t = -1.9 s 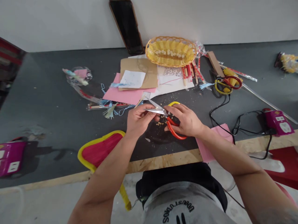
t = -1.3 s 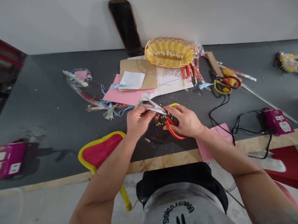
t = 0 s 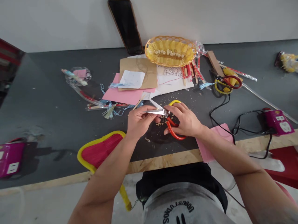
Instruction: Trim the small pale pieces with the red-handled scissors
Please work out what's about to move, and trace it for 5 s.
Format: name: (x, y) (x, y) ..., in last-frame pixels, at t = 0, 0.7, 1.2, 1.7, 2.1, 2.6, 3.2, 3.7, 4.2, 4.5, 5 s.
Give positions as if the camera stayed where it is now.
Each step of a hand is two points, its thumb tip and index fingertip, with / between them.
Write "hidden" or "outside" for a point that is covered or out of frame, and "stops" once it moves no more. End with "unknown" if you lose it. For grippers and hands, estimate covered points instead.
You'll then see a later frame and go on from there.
left hand: (160, 111)/(159, 111) (160, 111)/(159, 112) (160, 109)/(158, 110) (160, 111)/(159, 112) (162, 111)/(159, 111) (159, 112)/(160, 112) (161, 112)/(159, 114) (161, 114)/(160, 119) (162, 111)/(160, 112) stops

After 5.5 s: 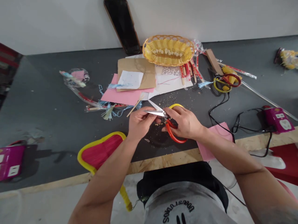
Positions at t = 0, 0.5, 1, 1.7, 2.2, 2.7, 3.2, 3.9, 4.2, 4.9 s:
scissors with one red and one yellow handle: (167, 116) (173, 106) (180, 103) (175, 105) stops
yellow woven basket: (168, 50) (168, 50) (168, 50) (166, 48) (184, 45) (187, 45) (187, 45) (195, 48) (198, 47) (198, 51)
brown cardboard sheet: (136, 72) (136, 72) (136, 72) (136, 72) (136, 72) (135, 73) (125, 83) stops
small white paper square: (130, 80) (130, 80) (130, 80) (130, 80) (130, 80) (130, 80) (119, 93) stops
pink paper sheet: (126, 96) (126, 96) (126, 96) (126, 96) (126, 96) (126, 96) (134, 103) (150, 85) stops
small pale piece: hidden (157, 110) (155, 108) (153, 106) (154, 106) (155, 108) (154, 107) stops
left hand: (160, 112)/(159, 115) (158, 108)/(156, 109) (155, 105)/(154, 106) (153, 105)/(154, 108) (154, 106)/(155, 110) (155, 107)/(156, 110) (155, 106)/(156, 109) (155, 106)/(156, 109) (154, 106)/(155, 110) (153, 104)/(155, 108)
right hand: (161, 128)/(163, 110) (169, 113)/(172, 96) (183, 108)/(180, 94) (172, 66)/(172, 66) (188, 59)/(187, 63) (147, 80)/(147, 71) (146, 75)/(143, 70) (165, 62)/(164, 63) (165, 44)/(164, 44) (165, 53)/(164, 52)

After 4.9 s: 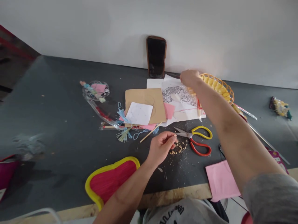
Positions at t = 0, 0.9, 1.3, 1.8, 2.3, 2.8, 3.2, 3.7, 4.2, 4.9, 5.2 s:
scissors with one red and one yellow handle: (191, 136) (191, 136) (191, 136) (191, 136) (191, 136) (191, 136) (191, 136) (194, 135) (190, 132) (201, 139) (191, 141)
small pale piece: (176, 136) (177, 138) (177, 137) (179, 140) (189, 148) (190, 153) (189, 152) (185, 147) (179, 138) (179, 138) (177, 138)
left hand: (177, 136)/(176, 138) (181, 142)/(176, 138) (177, 139)/(177, 139) (178, 140)/(178, 140) (190, 151)/(188, 149) (191, 155)/(191, 155) (188, 155)/(191, 155) (186, 150)/(186, 149) (182, 142)/(179, 139) (184, 143)/(179, 138) (180, 139)/(177, 134)
right hand: (183, 81)/(182, 80) (190, 139)/(185, 138) (196, 137)/(189, 135) (183, 140)/(181, 141) (192, 150)/(189, 150) (192, 157)/(189, 151) (190, 155)/(189, 153) (195, 141)/(189, 139) (199, 133)/(195, 129) (209, 158)/(200, 128) (189, 154)/(190, 135)

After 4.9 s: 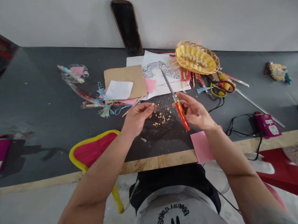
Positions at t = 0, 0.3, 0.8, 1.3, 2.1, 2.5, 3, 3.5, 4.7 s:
scissors with one red and one yellow handle: (178, 105) (171, 112) (168, 114) (168, 116) stops
left hand: (156, 107)/(156, 107) (155, 107)/(154, 105) (158, 110)/(158, 111) stops
right hand: (182, 117)/(176, 93) (169, 123)/(167, 104) (165, 126)/(163, 108) (165, 128)/(164, 109) (164, 128)/(163, 110) (165, 127)/(165, 110) stops

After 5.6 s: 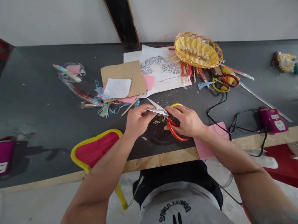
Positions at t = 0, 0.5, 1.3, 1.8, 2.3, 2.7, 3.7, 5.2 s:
scissors with one red and one yellow handle: (168, 115) (168, 114) (168, 115) (168, 115) (168, 115) (167, 115) (176, 99) (177, 98)
left hand: (159, 110)/(158, 111) (157, 110)/(158, 110) (159, 110)/(159, 111) (158, 111)/(158, 112) (158, 112)/(159, 112) (158, 109)/(157, 111) (154, 105)/(154, 104) (151, 105)/(153, 108)
right hand: (164, 126)/(164, 110) (164, 127)/(165, 109) (164, 125)/(166, 111) (162, 129)/(165, 109) (162, 128)/(164, 109) (164, 123)/(165, 110) (178, 109)/(178, 101) (142, 42)/(145, 43)

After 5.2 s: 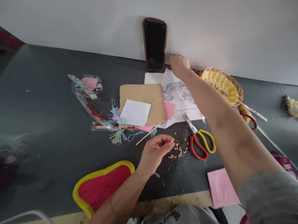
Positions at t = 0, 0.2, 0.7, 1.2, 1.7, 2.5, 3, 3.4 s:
scissors with one red and one yellow handle: (196, 132) (196, 132) (196, 132) (198, 132) (196, 130) (201, 144) (187, 148) (188, 148)
small pale piece: hidden hidden hidden hidden (178, 144) (182, 148) (183, 158) (181, 151)
left hand: (175, 143)/(174, 142) (174, 144)/(175, 144) (173, 145)/(177, 145) (174, 142)/(178, 141) (175, 143)/(178, 143) (185, 151)/(178, 145) (190, 158)/(178, 153) (184, 151)/(178, 147)
right hand: (166, 64)/(168, 65) (178, 74)/(174, 76) (187, 146)/(181, 147) (199, 141)/(197, 135) (199, 140)/(200, 130) (193, 160)/(198, 137) (182, 160)/(184, 142) (184, 162)/(186, 142)

